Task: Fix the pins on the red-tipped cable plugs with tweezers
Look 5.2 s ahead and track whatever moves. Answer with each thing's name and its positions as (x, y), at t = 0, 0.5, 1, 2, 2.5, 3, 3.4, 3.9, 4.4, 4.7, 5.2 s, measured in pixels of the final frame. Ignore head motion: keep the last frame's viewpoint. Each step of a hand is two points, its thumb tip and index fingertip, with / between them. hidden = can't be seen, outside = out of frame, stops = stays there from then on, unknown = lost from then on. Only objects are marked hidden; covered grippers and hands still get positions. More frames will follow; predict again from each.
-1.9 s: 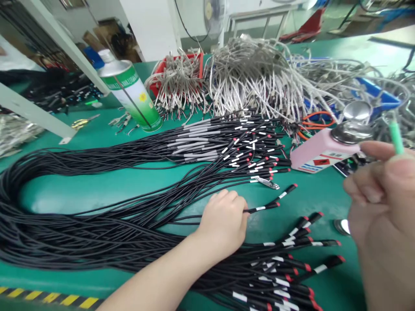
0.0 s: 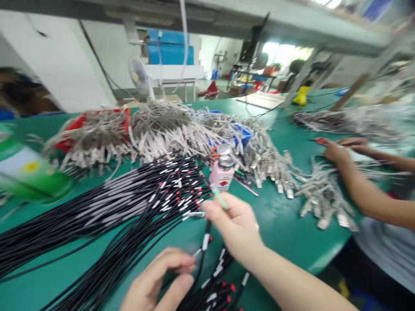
thin green swab stick: (219, 198) (194, 220) (193, 215) (203, 209) (203, 214) (200, 219) (192, 223) (194, 228) (198, 216) (193, 220) (190, 225)
black cable with red-tipped plug: (206, 239) (202, 257) (193, 266) (191, 256) (189, 256) (177, 243) (177, 246) (178, 250) (185, 256) (181, 262) (183, 265)
right hand: (203, 203)/(215, 221) (186, 228)/(200, 243) (184, 225)/(179, 243) (185, 224)/(182, 237) (187, 230)/(181, 241) (180, 240)/(177, 245) (171, 255)/(176, 261) (173, 257)/(180, 267) (181, 243)/(180, 246) (178, 239)/(176, 250) (172, 254)/(180, 259)

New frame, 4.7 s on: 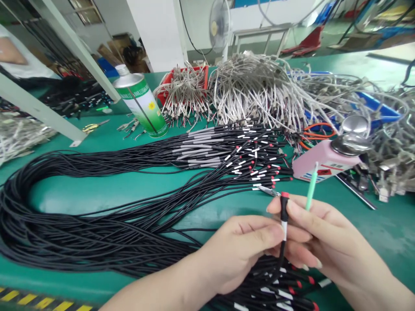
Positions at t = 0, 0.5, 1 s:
thin green swab stick: (311, 190) (306, 194) (281, 205)
black cable with red-tipped plug: (284, 223) (284, 226) (255, 197)
left hand: (286, 225)/(314, 248) (294, 237)/(304, 247) (260, 202)/(272, 212)
right hand: (287, 200)/(267, 209) (280, 211)/(272, 218) (267, 213)/(261, 226)

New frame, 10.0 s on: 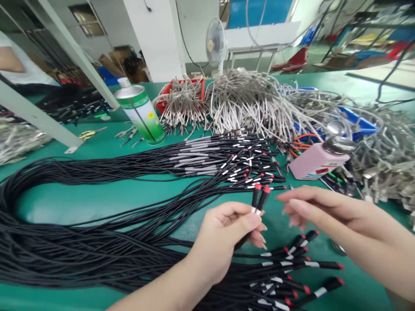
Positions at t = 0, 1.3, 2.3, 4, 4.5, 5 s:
silver nail clipper: (298, 194) (298, 194) (298, 194) hidden hidden (295, 222)
pair of black red-tipped cables: (257, 207) (246, 209) (250, 212) (245, 210) (243, 211) (245, 213)
left hand: (264, 215)/(260, 221) (257, 211)/(257, 208) (262, 215)/(255, 225) (256, 217)/(258, 215) (254, 218)/(256, 215) (257, 221)/(257, 219)
right hand: (298, 204)/(292, 203) (365, 215)/(358, 213) (335, 192)/(341, 194) unknown

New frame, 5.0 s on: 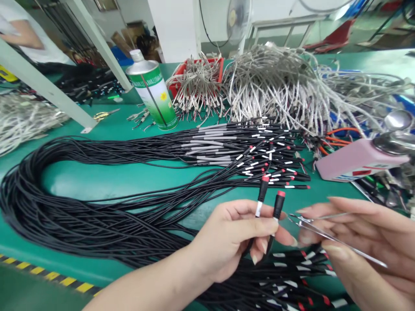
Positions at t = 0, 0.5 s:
silver nail clipper: (327, 230) (318, 235)
right hand: (321, 236)/(327, 201) (310, 243)/(322, 216)

